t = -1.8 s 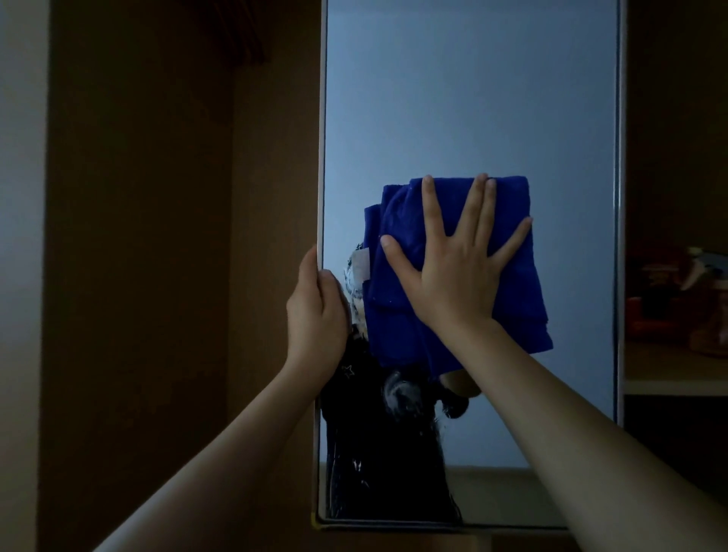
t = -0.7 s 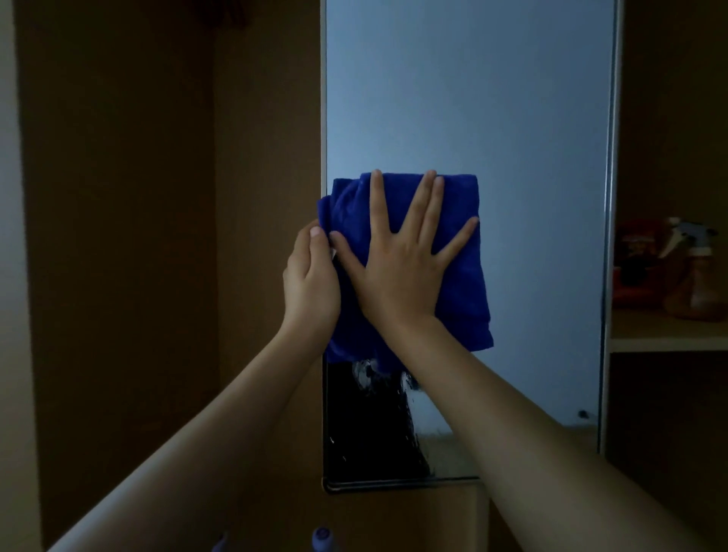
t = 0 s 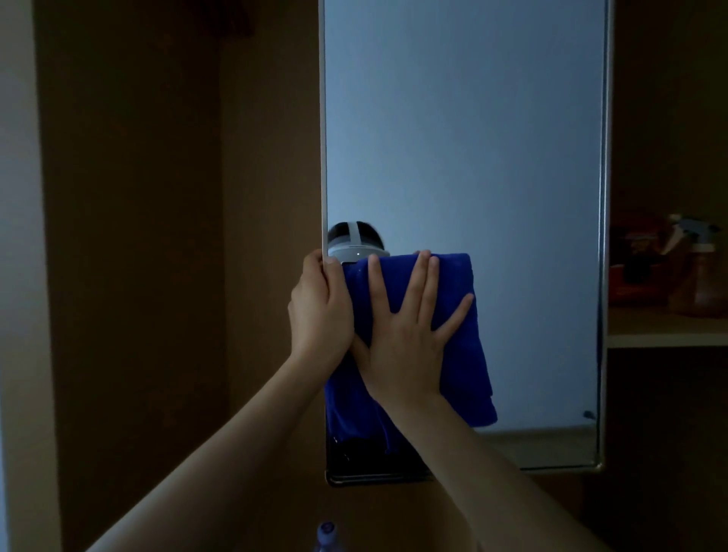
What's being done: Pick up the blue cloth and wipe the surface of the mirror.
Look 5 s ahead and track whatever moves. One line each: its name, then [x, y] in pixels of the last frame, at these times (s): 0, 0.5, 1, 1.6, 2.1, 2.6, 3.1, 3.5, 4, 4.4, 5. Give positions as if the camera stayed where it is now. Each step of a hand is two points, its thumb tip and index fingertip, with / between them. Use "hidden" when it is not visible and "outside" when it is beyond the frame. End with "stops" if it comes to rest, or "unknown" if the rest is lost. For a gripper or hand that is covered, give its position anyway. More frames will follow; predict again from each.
blue cloth: [409, 347] [408, 365] [409, 383] [403, 437] [473, 444] [460, 452] [406, 476] [485, 480] [418, 480] [472, 476] [496, 356]
left hand: [329, 254]/[343, 261] [335, 271]/[346, 283] [333, 310]/[343, 333] [329, 309]/[343, 327] [326, 308]/[341, 326] [326, 310]/[341, 326] [326, 306]/[346, 326] [321, 308]/[343, 325] [327, 311]/[343, 327] stops
right hand: [341, 316]/[381, 256] [340, 339]/[383, 277] [342, 354]/[382, 293] [332, 417]/[369, 355] [408, 423]/[440, 362] [391, 427]/[430, 368] [336, 465]/[362, 402] [422, 456]/[453, 399] [348, 466]/[380, 400] [406, 458]/[434, 395] [434, 318]/[476, 265]

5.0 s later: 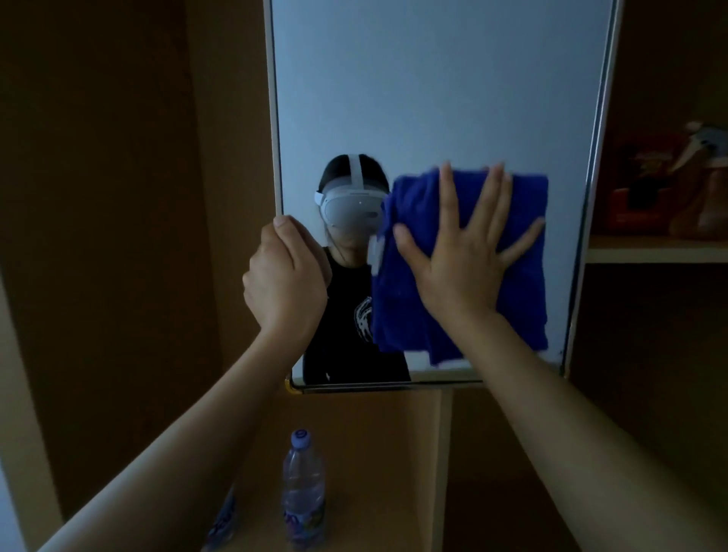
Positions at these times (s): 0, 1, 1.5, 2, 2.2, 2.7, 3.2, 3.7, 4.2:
blue cloth: [462, 264] [514, 254] [412, 265] [486, 318] [525, 278] [409, 231] [513, 271] [528, 238] [540, 221]
left hand: [273, 215]/[297, 235] [265, 190]/[285, 218] [266, 193]/[306, 231] [271, 194]/[301, 227] [271, 192]/[294, 223] [269, 190]/[304, 230] [274, 194]/[295, 226] [330, 170]/[297, 140] [515, 162]/[502, 135]
right hand: [397, 223]/[448, 164] [456, 208]/[506, 153] [331, 248]/[362, 175] [415, 290]/[454, 232] [462, 233]/[509, 178] [328, 205]/[364, 130] [441, 238]/[481, 177] [469, 190]/[519, 134] [485, 189]/[542, 129]

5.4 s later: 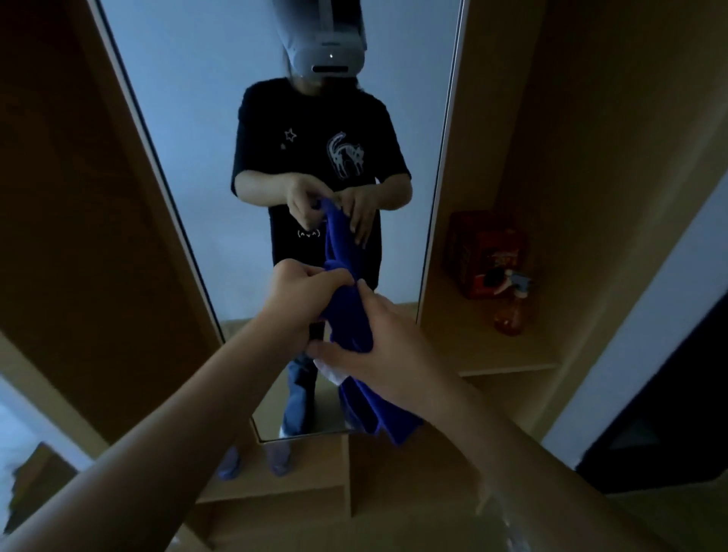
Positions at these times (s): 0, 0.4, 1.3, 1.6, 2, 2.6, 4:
blue cloth: [358, 341] [369, 315] [259, 97] outside outside outside outside
left hand: [349, 281]/[342, 297] [332, 205]/[320, 229] [226, 2]/outside outside outside outside outside
right hand: [309, 337]/[342, 278] [372, 264]/[346, 251] [326, 40]/outside outside outside outside outside

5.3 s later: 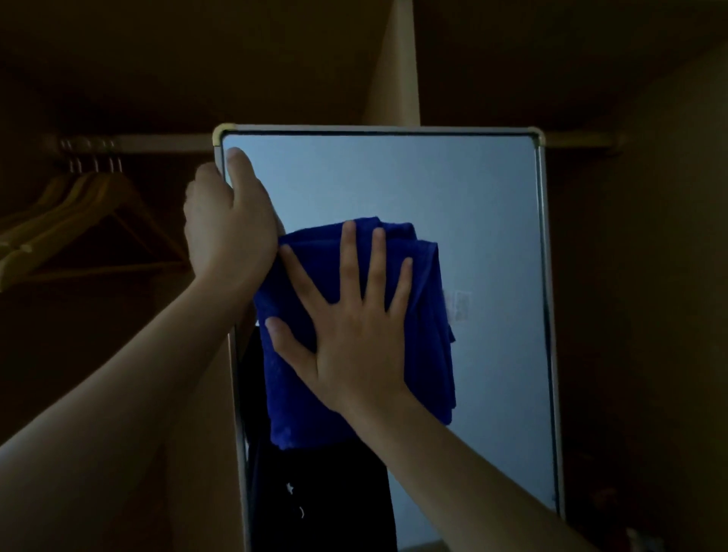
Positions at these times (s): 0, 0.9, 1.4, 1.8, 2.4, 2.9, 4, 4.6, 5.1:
blue cloth: [355, 330] [469, 329] [496, 235] [511, 323] [499, 290] [497, 291] [490, 333] [494, 414] [487, 397]
right hand: [274, 313]/[295, 241] [396, 310]/[410, 245] [438, 210]/[453, 149] [449, 301]/[461, 241] [440, 264]/[457, 204] [434, 265]/[450, 206] [421, 302]/[443, 245] [480, 389]/[488, 340] [462, 369]/[462, 321]

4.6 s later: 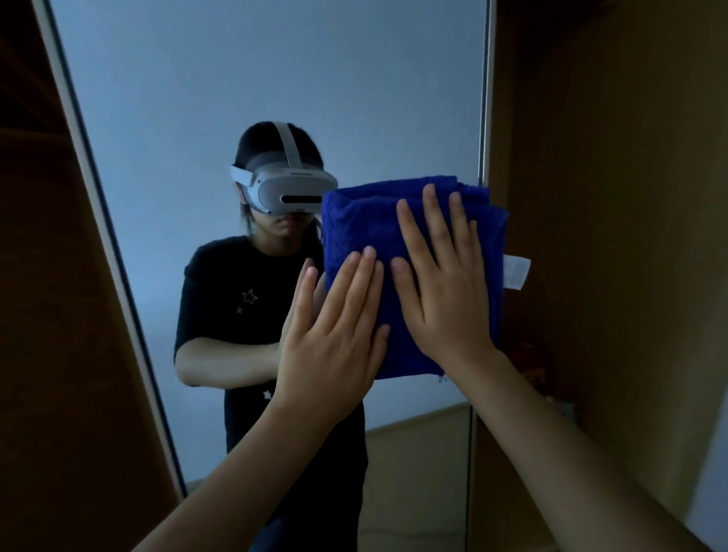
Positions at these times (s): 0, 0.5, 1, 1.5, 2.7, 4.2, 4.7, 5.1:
blue cloth: [412, 277] [405, 258] [397, 350] [380, 329] [418, 448] outside outside outside
left hand: [381, 316]/[368, 259] [381, 255]/[375, 194] [373, 349]/[364, 298] [346, 319]/[338, 269] [391, 447]/[384, 406] outside outside outside
right hand: [400, 252]/[412, 198] [382, 231]/[385, 177] [385, 327]/[402, 277] [362, 302]/[375, 250] [403, 429]/[414, 384] outside outside outside/[408, 551]

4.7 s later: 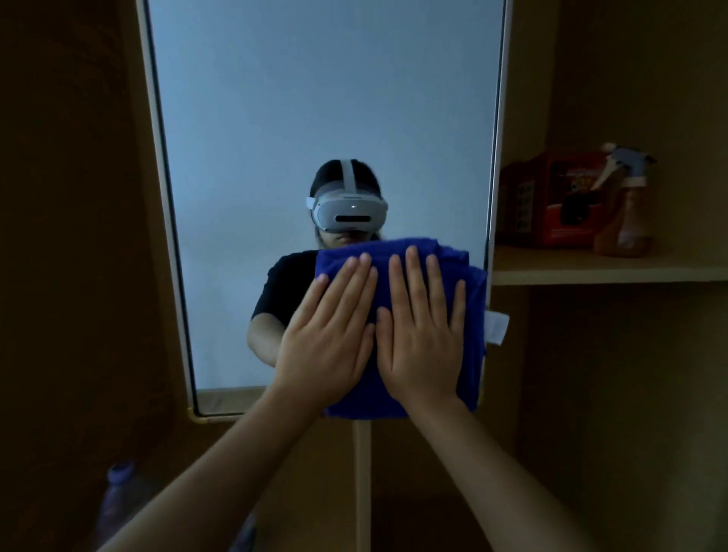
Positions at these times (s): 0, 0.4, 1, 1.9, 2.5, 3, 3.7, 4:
blue cloth: [400, 328] [412, 253] [431, 317] [402, 293] [394, 17] outside outside outside
left hand: [370, 316]/[366, 264] [380, 238]/[374, 186] [400, 300]/[397, 250] [368, 275]/[362, 225] outside outside outside outside
right hand: [387, 304]/[401, 256] [398, 226]/[411, 175] [417, 288]/[429, 239] [383, 264]/[384, 216] outside outside outside outside

